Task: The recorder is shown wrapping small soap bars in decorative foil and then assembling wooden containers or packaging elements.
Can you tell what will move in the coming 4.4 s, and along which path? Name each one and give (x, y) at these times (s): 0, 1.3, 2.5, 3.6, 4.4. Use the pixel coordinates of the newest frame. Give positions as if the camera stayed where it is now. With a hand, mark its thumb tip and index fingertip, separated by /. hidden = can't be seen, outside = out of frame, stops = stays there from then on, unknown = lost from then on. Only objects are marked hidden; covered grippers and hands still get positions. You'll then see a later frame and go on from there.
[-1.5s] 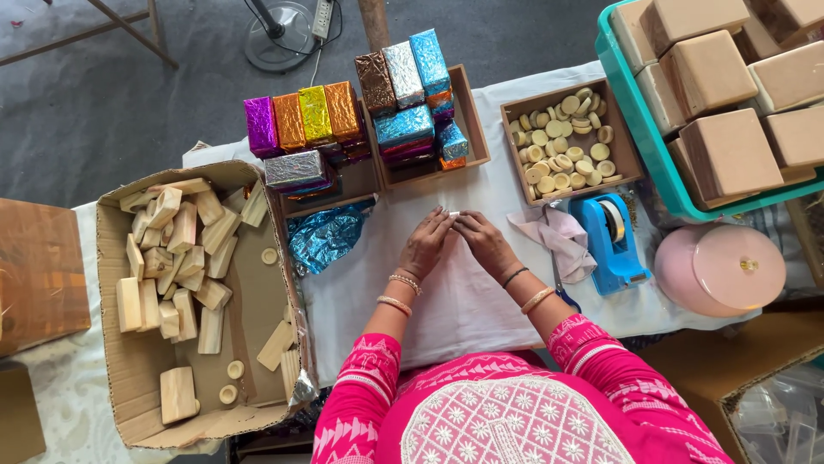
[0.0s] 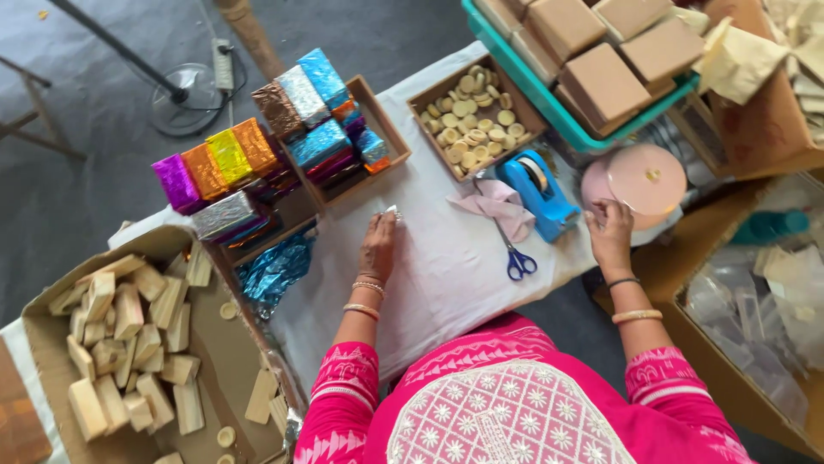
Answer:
silver foil-wrapped block: (391, 214) (390, 212) (388, 212) (389, 213) (397, 232)
right hand: (587, 214)/(595, 201) (571, 217)/(578, 212) (392, 207)/(397, 205) (395, 219)/(388, 203) (407, 231)/(400, 213)

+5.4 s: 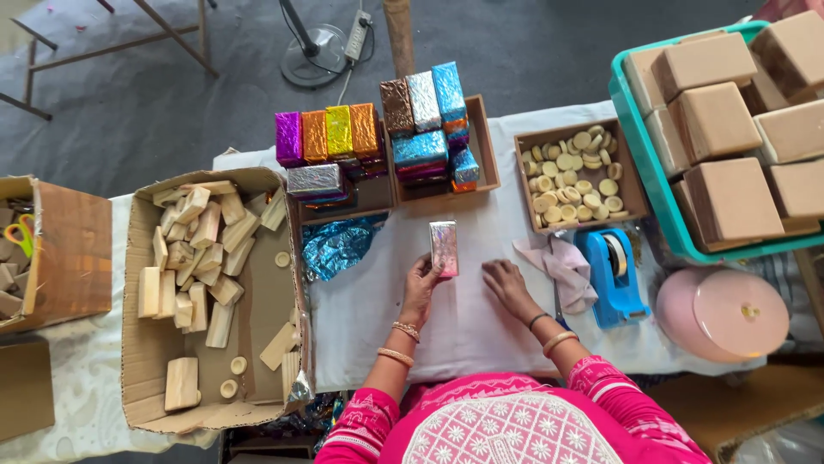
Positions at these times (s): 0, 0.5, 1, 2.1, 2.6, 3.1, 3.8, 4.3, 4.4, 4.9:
silver foil-wrapped block: (444, 249) (389, 153) (392, 114) (392, 104) stops
wooden box with swivel lid: (149, 291) (149, 291) (149, 291) (149, 291) (149, 291) (149, 291) (149, 291) (167, 289) (165, 291) (183, 310)
left hand: (441, 263)/(441, 251) (387, 170)/(382, 160) (390, 121)/(389, 128) (419, 127)/(377, 106) (421, 145)/(371, 119) (427, 364)/(415, 328) (292, 346)/(296, 343) (189, 301)/(146, 308) (186, 294)/(147, 299) (210, 310)/(175, 322)
right hand: (482, 276)/(482, 262) (488, 298)/(488, 275) (486, 299)/(486, 276) (487, 297)/(486, 275) (486, 298)/(485, 275) (489, 294)/(486, 273) (487, 290)/(484, 270) (489, 291)/(486, 271) (490, 294)/(487, 275) (494, 297)/(492, 275)

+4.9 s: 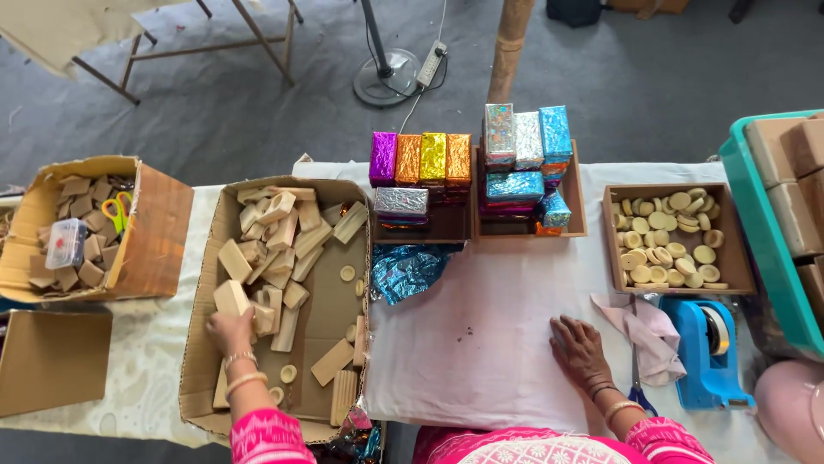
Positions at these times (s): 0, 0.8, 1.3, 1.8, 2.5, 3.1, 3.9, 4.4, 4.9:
wooden box with swivel lid: (232, 302) (425, 355) (577, 347) (588, 320) (600, 333) (594, 330) (595, 350) (551, 306) (588, 279)
pale pink cloth: (646, 336) (625, 325) (620, 313) (593, 326) (608, 314) (578, 322) (627, 314) (617, 317) (615, 315)
left hand: (254, 305)/(218, 312) (406, 363)/(416, 352) (537, 331)/(550, 324) (557, 314)/(554, 292) (568, 325)/(573, 306) (558, 323)/(568, 307) (562, 342)/(571, 341) (531, 312)/(520, 304) (627, 261)/(633, 248)
right hand: (553, 342)/(554, 318) (628, 350)/(634, 327) (632, 327)/(630, 322) (577, 356)/(580, 346) (583, 336)/(585, 323) (568, 361)/(571, 352) (628, 298)/(624, 301) (623, 339)/(627, 326) (621, 343)/(623, 335)

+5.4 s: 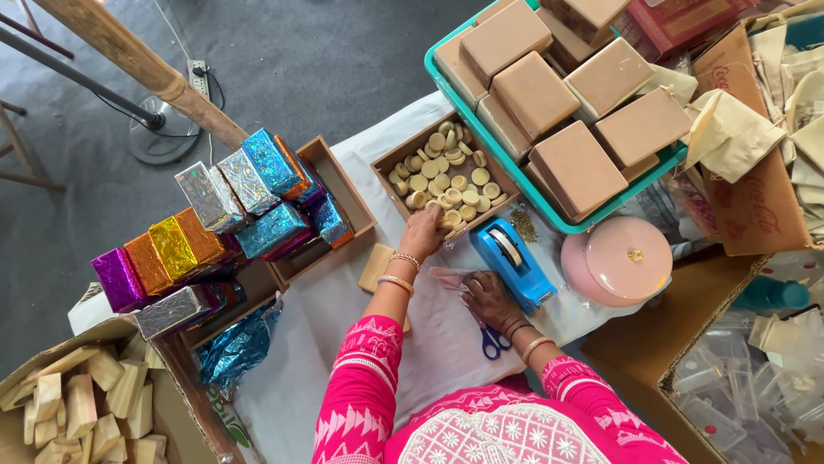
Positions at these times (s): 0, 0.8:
small round wooden caps: (447, 219) (403, 279)
left hand: (447, 228)/(440, 214) (393, 276)/(405, 262)

